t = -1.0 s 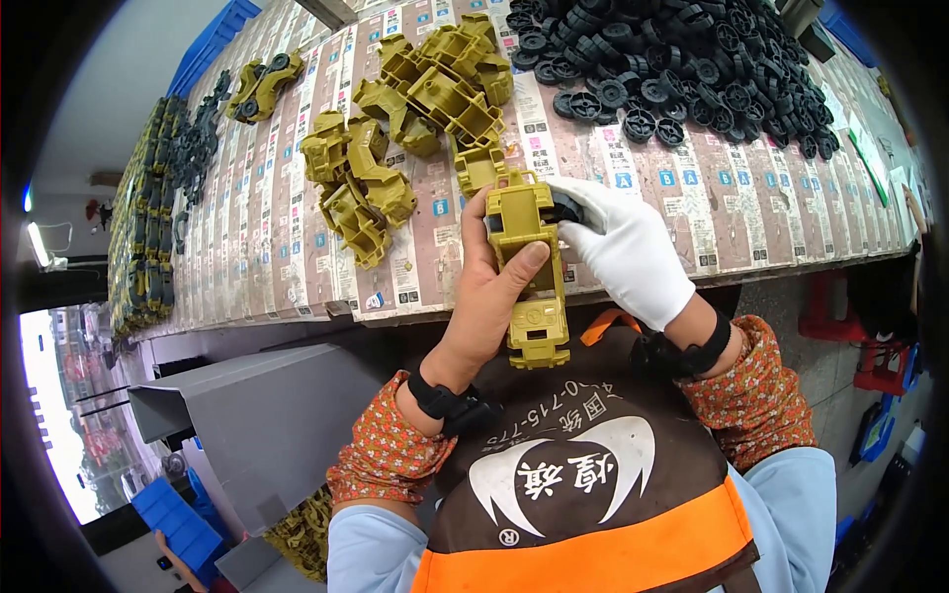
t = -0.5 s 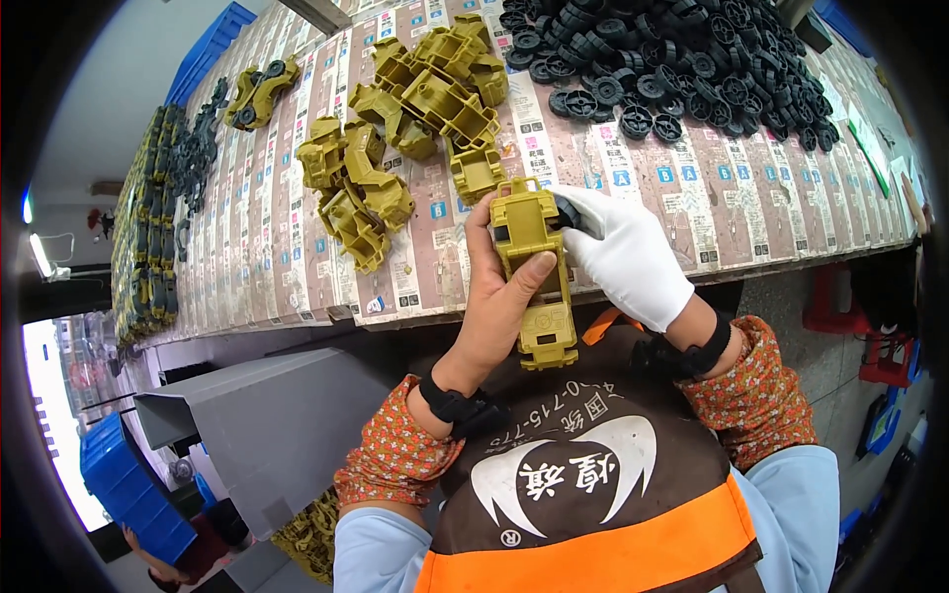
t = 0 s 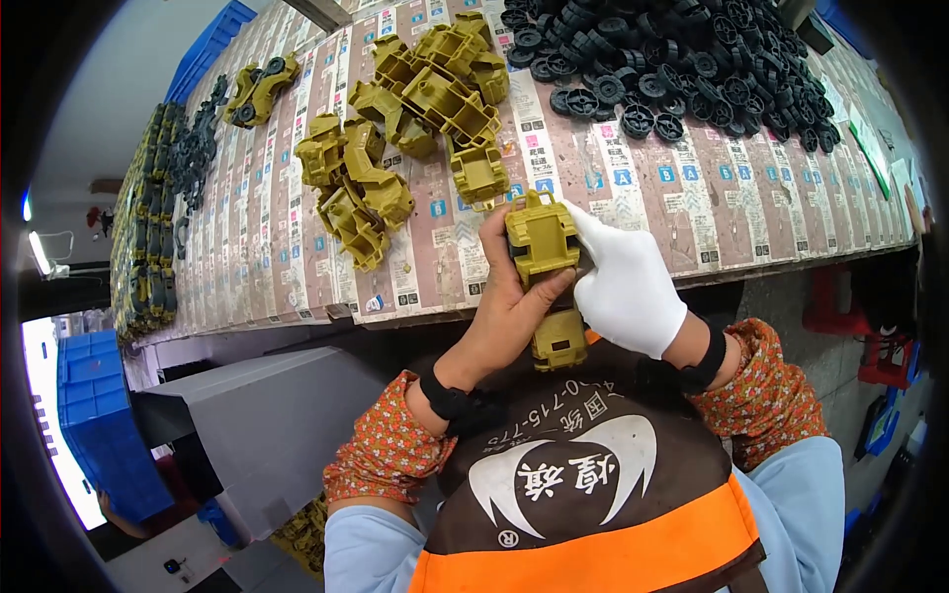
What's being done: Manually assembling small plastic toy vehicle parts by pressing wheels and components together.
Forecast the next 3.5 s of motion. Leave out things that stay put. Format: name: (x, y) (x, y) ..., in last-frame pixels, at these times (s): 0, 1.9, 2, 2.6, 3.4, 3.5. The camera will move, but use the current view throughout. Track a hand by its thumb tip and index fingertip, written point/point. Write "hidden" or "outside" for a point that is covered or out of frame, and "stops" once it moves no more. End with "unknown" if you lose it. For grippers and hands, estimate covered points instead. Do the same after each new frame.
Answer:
olive-yellow toy vehicle body: (547, 274) (420, 231) (370, 209) (221, 128) stops
black toy wheel piece: hidden (414, 165) (352, 130) hidden hidden hidden
olive-yellow toy vehicle body: (322, 151) (322, 151) (322, 151) (322, 151) (306, 132) (311, 131)
left hand: (570, 273)/(517, 203) (431, 213)/(368, 170) (351, 178)/(343, 155) (230, 102)/(240, 103) (250, 158)/(262, 119) (258, 165)/(277, 113)
right hand: (583, 270)/(561, 201) (567, 288)/(518, 250) (575, 257)/(532, 223) (663, 247)/(631, 213) (611, 99)/(587, 74) (623, 103)/(604, 82)

